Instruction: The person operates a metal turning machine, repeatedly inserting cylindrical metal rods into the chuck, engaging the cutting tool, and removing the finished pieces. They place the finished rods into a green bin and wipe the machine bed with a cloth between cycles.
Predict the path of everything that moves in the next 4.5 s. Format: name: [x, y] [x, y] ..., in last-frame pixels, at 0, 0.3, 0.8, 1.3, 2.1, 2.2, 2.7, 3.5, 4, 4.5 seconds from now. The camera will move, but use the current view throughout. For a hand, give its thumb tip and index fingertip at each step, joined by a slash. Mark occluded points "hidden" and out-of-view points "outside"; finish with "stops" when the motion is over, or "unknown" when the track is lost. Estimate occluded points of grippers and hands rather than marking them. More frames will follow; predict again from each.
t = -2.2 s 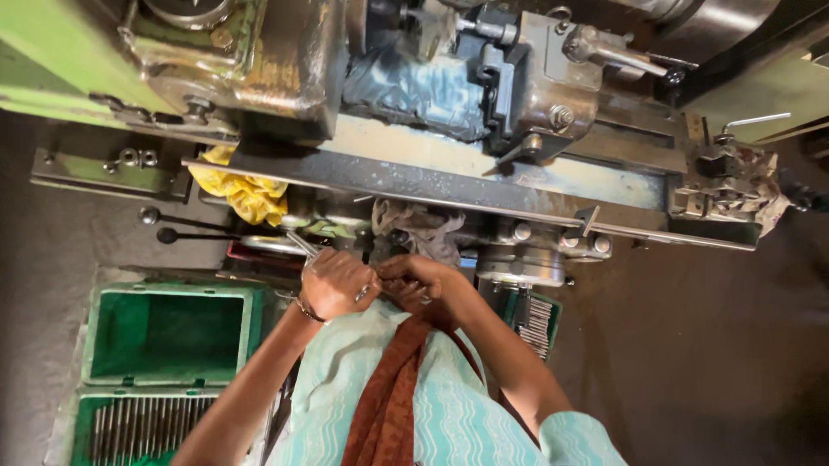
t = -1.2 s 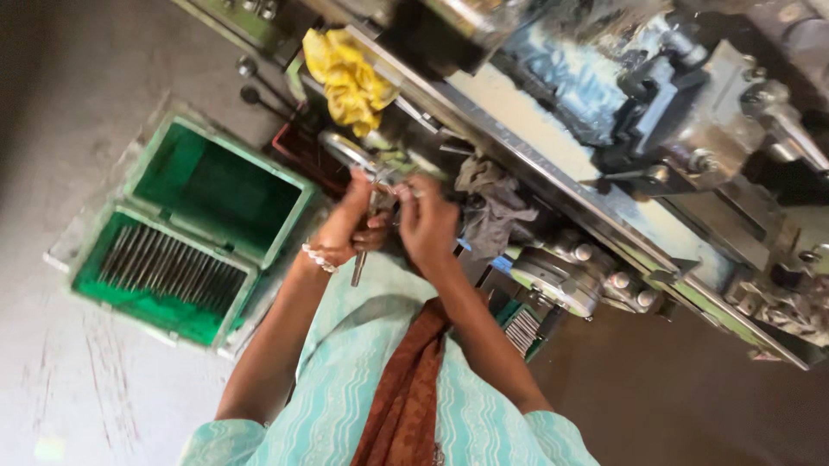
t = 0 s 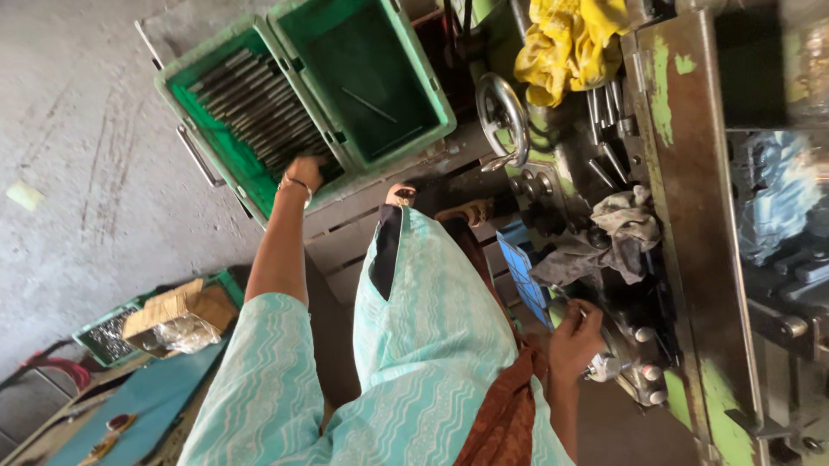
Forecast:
steel rod: hidden hidden [398, 168] [553, 231] [613, 308] [624, 324] [582, 326] [569, 277] [566, 253] [597, 283]
metal driving collar with screw: [582, 312] [574, 309] [550, 253] [581, 228] [604, 297] [604, 306] [587, 326] [595, 267] [583, 247] [612, 280]
small hex key: hidden hidden hidden [601, 253] [609, 313] [608, 312] [603, 304] [595, 293] [597, 293] [610, 309]
left hand: [328, 168]/[339, 145] [330, 184]/[327, 186] [420, 177]/[424, 154] [575, 223]/[578, 218] [609, 315]/[634, 295] [615, 334]/[646, 309] [578, 341]/[588, 317] [592, 253]/[558, 279] [588, 280]/[572, 256] [631, 309]/[617, 278]
right hand: [574, 305]/[577, 302] [567, 301]/[570, 299] [546, 245]/[546, 241] [611, 270]/[613, 263] [617, 331]/[602, 318] [612, 315]/[591, 320] [575, 288]/[567, 287] [585, 304]/[610, 305] [588, 313]/[607, 307] [599, 322]/[622, 324]

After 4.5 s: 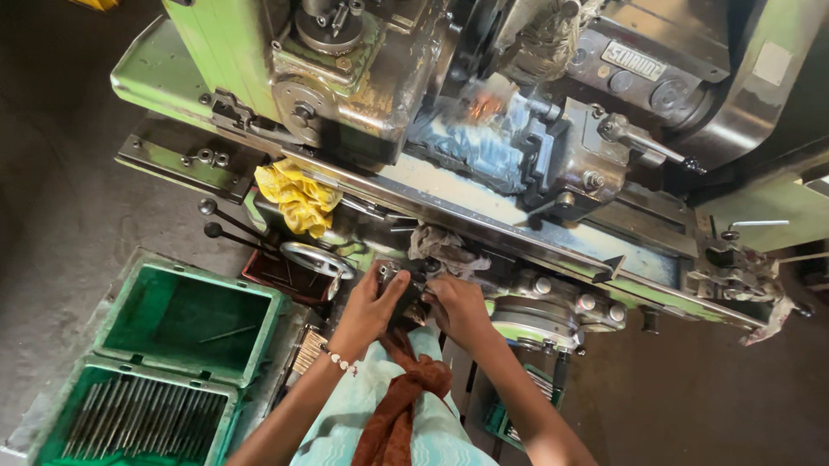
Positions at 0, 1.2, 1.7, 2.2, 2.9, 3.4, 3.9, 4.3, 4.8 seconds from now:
steel rod: [381, 280] [435, 233] [472, 214] [488, 200] [533, 153] [535, 174] [511, 141] [484, 126] [495, 128]
metal driving collar with screw: [386, 269] [441, 223] [486, 199] [518, 160] [551, 130] [564, 134] [517, 104] [487, 90] [485, 98]
small hex key: [420, 285] [479, 235] [513, 216] [545, 177] [581, 148] [587, 142] hidden hidden hidden
left hand: [405, 273]/[398, 265] [469, 232]/[456, 243] [504, 201]/[473, 226] [537, 166]/[513, 189] [571, 132]/[563, 151] [572, 124]/[568, 142] [531, 104]/[531, 108] [507, 85]/[502, 90] [514, 90]/[509, 93]
right hand: [428, 298]/[432, 286] [490, 233]/[490, 254] [522, 220]/[518, 230] [553, 180]/[550, 189] [592, 147]/[583, 158] [598, 144]/[595, 159] [666, 130]/[672, 143] [665, 168]/[675, 168] [667, 163]/[671, 159]

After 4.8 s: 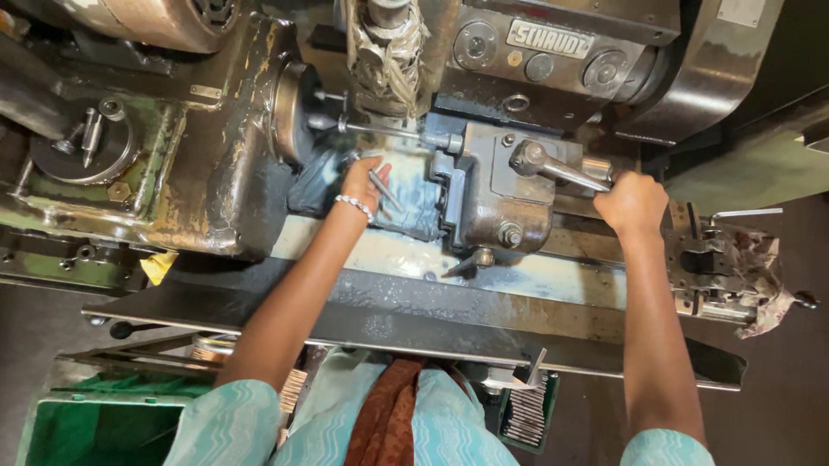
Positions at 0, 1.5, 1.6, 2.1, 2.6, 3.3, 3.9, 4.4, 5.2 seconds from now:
steel rod: [382, 131] [378, 136] [377, 134] [370, 143] [357, 165] [191, 346] [259, 360] [254, 419] [251, 430]
steel rod: [381, 186] [371, 147] [370, 145] [379, 131] [377, 132] [377, 132] [377, 132] hidden hidden
metal driving collar with screw: [354, 158] [329, 156] [326, 154] [343, 128] [340, 127] [340, 127] [340, 127] hidden hidden
metal driving collar with screw: [342, 124] [343, 127] [341, 127] [331, 140] [321, 152] [184, 336] [250, 368] [261, 447] [236, 400]
left hand: [386, 143]/[385, 142] [353, 115]/[347, 105] [354, 113]/[349, 102] [353, 111]/[346, 100] [341, 125]/[343, 127] [208, 349]/[165, 340] [259, 368]/[247, 387] [256, 456]/[240, 465] [218, 414]/[229, 422]
right hand: [604, 193]/[610, 183] [608, 182]/[617, 177] [604, 194]/[616, 194] [597, 211]/[609, 209] [726, 391]/[731, 385] [443, 333]/[452, 333] [300, 357]/[286, 367] [285, 430]/[288, 438] [231, 431]/[241, 423]

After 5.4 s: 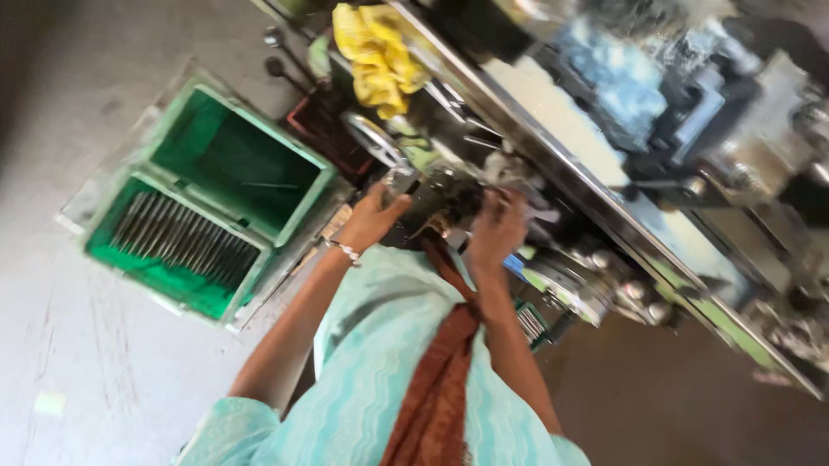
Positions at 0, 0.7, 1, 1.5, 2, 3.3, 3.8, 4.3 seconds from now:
steel rod: [386, 194] [287, 196] stops
steel rod: hidden hidden hidden hidden [377, 205] [467, 265] [487, 273] [443, 248]
metal driving collar with screw: [468, 205] [537, 274] [522, 267] [501, 274] [434, 193] [469, 260] [486, 265] [450, 244]
small hex key: hidden hidden hidden [513, 278] [457, 201] hidden hidden hidden
left hand: [410, 193]/[391, 184] [204, 228]/[197, 207] [225, 252]/[223, 215] [219, 226]/[220, 218] [388, 186]/[390, 185] [465, 285]/[476, 248] [489, 290]/[499, 252] [455, 255]/[451, 229]
right hand: [492, 191]/[496, 190] [526, 263]/[532, 261] [511, 258]/[517, 258] [496, 271]/[499, 267] [457, 200]/[460, 200] [489, 249]/[475, 249] [511, 249]/[500, 257] [487, 242]/[483, 239]

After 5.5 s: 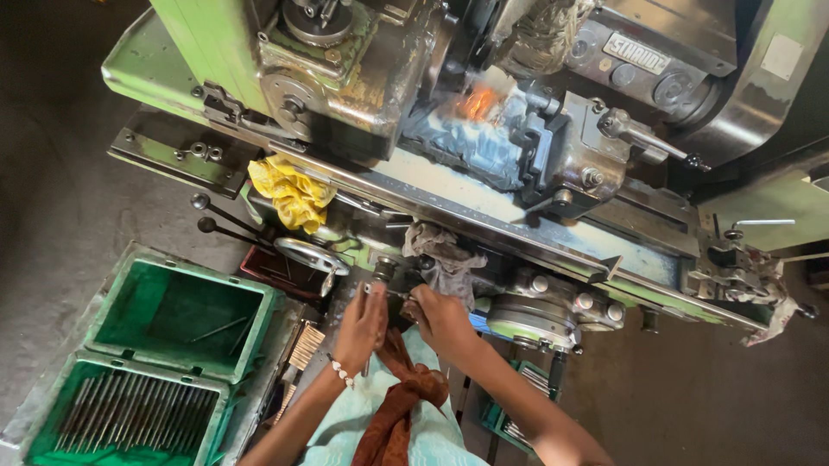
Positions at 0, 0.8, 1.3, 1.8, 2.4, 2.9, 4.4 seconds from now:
steel rod: [365, 326] [398, 258] [422, 230] [439, 226] [460, 200] [479, 172] [519, 107]
metal driving collar with screw: [369, 289] [399, 248] [423, 219] [441, 216] [466, 190] [486, 161] [494, 87]
small hex key: [400, 296] [433, 259] [454, 236] [476, 232] [495, 207] [511, 181] hidden
left hand: [378, 292]/[388, 294] [427, 261]/[406, 277] [447, 233]/[430, 255] [458, 215]/[434, 244] [486, 197]/[468, 224] [507, 165]/[488, 191] [519, 76]/[512, 76]
right hand: [411, 305]/[420, 298] [439, 266]/[451, 275] [461, 239]/[456, 250] [480, 231]/[477, 238] [500, 210]/[498, 220] [517, 180]/[515, 192] [666, 164]/[676, 163]

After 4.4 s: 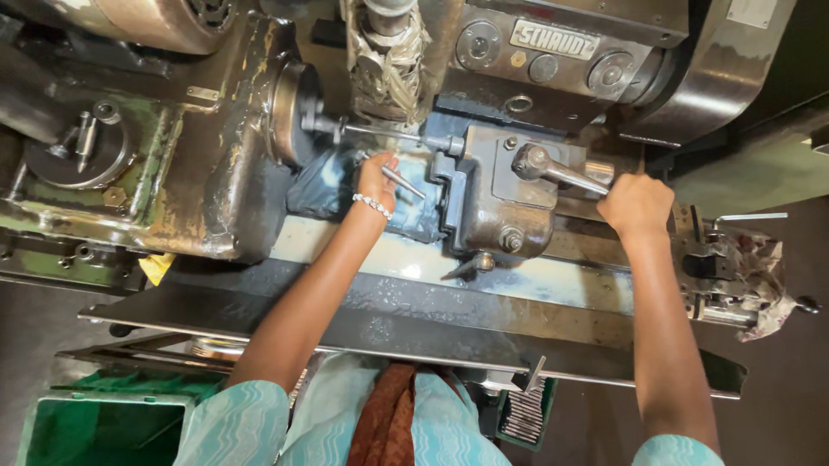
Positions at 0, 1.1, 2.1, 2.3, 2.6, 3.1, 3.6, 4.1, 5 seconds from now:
steel rod: [382, 133] [378, 142] [374, 151] [375, 152] [371, 155] [279, 238] [194, 412] [207, 418] outside
steel rod: [398, 180] [367, 154] [382, 134] [382, 133] [381, 139] [381, 139] [381, 139] [381, 139] hidden
metal driving collar with screw: [338, 129] [345, 128] [328, 160] [329, 159] [329, 158] [279, 226] [193, 409] [201, 421] outside
metal driving collar with screw: [363, 158] [325, 152] [341, 126] [342, 125] [341, 128] [341, 128] [341, 128] hidden hidden
left hand: [392, 135]/[387, 132] [356, 120]/[356, 111] [351, 116]/[346, 103] [351, 113]/[347, 105] [352, 117]/[348, 110] [308, 234]/[270, 219] [217, 394]/[207, 400] [226, 397]/[215, 417] outside
right hand: [607, 200]/[621, 195] [610, 196]/[624, 195] [598, 221]/[611, 223] [601, 216]/[614, 217] [623, 209]/[650, 203] [497, 351]/[503, 346] [408, 355]/[408, 345] [256, 388]/[251, 406] outside

